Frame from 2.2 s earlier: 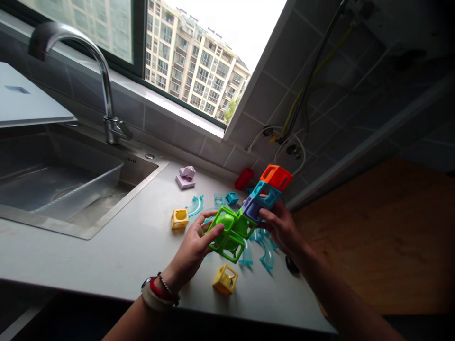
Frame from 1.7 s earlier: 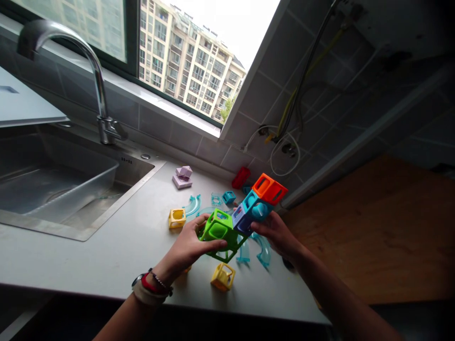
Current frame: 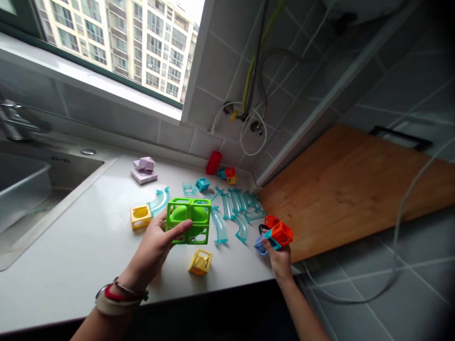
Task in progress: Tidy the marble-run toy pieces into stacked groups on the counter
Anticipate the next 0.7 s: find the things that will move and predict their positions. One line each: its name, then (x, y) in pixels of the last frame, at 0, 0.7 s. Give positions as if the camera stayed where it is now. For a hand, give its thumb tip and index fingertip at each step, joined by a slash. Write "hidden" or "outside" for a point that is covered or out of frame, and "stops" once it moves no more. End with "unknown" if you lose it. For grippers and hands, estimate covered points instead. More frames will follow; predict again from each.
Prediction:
green cube block: (188, 221) (242, 292)
orange, teal and blue cube stack: (274, 238) (299, 247)
left hand: (192, 222)/(188, 209) (251, 316)/(227, 276)
right hand: (263, 239)/(268, 231) (292, 322)/(264, 261)

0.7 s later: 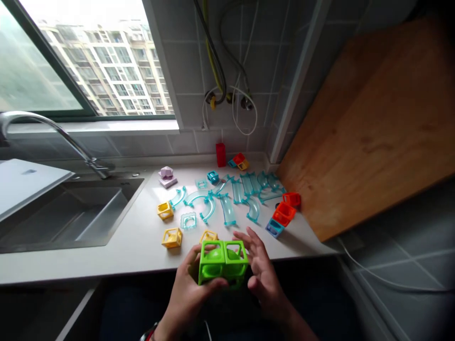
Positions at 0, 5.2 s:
green cube block: (223, 262) (193, 159)
left hand: (225, 280)/(213, 249) (195, 159)/(194, 152)

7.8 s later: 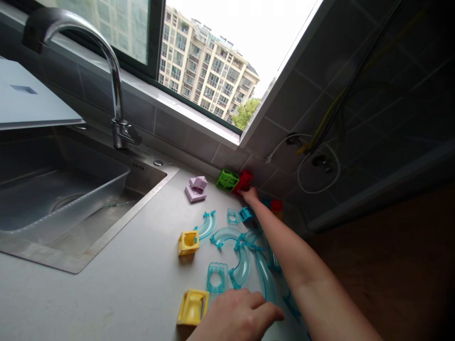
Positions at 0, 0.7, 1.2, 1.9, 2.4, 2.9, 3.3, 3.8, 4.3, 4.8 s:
yellow cube: (188, 243) (188, 243) (188, 243) (188, 243) (188, 243) (188, 243) (188, 243) (192, 241) (240, 301) outside
left hand: outside/(283, 323) outside outside outside outside outside (207, 268)/(215, 236) (199, 263)/(216, 235) outside/(265, 307) outside
right hand: (240, 185)/(242, 184) (260, 201)/(261, 198) unknown

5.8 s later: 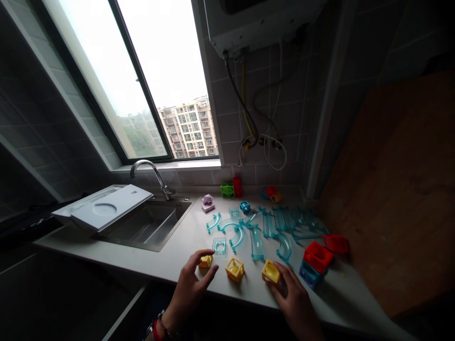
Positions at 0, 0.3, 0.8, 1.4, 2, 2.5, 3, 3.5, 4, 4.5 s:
yellow cube: (271, 272) (271, 274) (272, 273) (272, 274) (271, 273) (272, 275) (271, 274) (272, 276) (269, 274) (268, 281)
yellow cube: (205, 260) (204, 258) (205, 257) (205, 258) (205, 258) (202, 256) (205, 255) (208, 257) (214, 262) (235, 274)
left hand: (215, 265)/(214, 252) (206, 260)/(204, 243) (202, 264)/(205, 248) (203, 262)/(206, 249) (203, 269)/(206, 247) (203, 265)/(201, 244) (209, 264)/(203, 245) (212, 269)/(206, 245) (217, 273)/(214, 253) (239, 291)/(232, 280)
right hand: (272, 280)/(272, 263) (272, 281)/(271, 265) (271, 282)/(271, 264) (271, 282)/(272, 263) (272, 282)/(271, 264) (271, 282)/(271, 264) (272, 283)/(273, 264) (283, 282)/(273, 273) (279, 282)/(273, 277) (275, 283)/(277, 288)

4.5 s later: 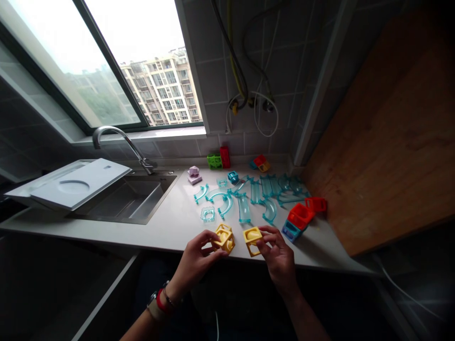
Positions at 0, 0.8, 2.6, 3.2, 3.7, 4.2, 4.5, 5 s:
yellow cube: (253, 241) (253, 247) (239, 283) (233, 228) (238, 212) (251, 214) (247, 213) (229, 218)
yellow cube: (223, 238) (228, 238) (219, 275) (217, 226) (228, 223) (241, 224) (241, 229) (237, 225)
yellow cube: (229, 243) (229, 243) (229, 243) (229, 243) (229, 243) (224, 219) stops
left hand: (226, 252)/(219, 244) (234, 250)/(225, 243) (221, 318)/(213, 298) (223, 247)/(223, 218) (217, 239)/(220, 204) (220, 229)/(225, 210) (219, 221)/(223, 205) (221, 233)/(224, 209)
right hand: (259, 242)/(261, 246) (264, 244)/(260, 246) (228, 293)/(234, 271) (228, 243)/(233, 215) (230, 229)/(239, 211) (246, 226)/(252, 215) (242, 228)/(249, 211) (235, 232)/(231, 207)

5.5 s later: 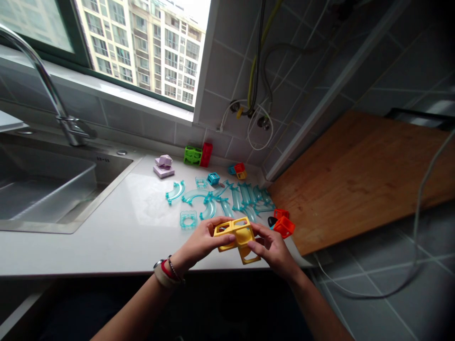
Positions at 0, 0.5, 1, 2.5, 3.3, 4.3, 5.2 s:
yellow cube: (242, 231) (244, 235) (235, 238) (216, 222) (215, 221) (213, 220) (193, 208)
yellow cube: (249, 251) (256, 251) (252, 240) (230, 219) (229, 218) (227, 216) (205, 196)
yellow cube: (225, 236) (229, 245) (234, 257) (215, 236) (213, 235) (212, 234) (201, 221)
yellow cube: (241, 174) (241, 174) (241, 174) (240, 175) (237, 173) (240, 171) (216, 207)
left hand: (237, 239)/(239, 225) (238, 248)/(237, 232) (248, 253)/(243, 233) (229, 228)/(224, 217) (227, 228)/(222, 217) (225, 225)/(220, 215) (201, 202)/(201, 198)
right hand: (248, 243)/(243, 224) (252, 247)/(245, 225) (248, 238)/(243, 215) (236, 178)/(244, 167) (236, 174)/(235, 162) (240, 173)/(241, 160) (210, 209)/(213, 198)

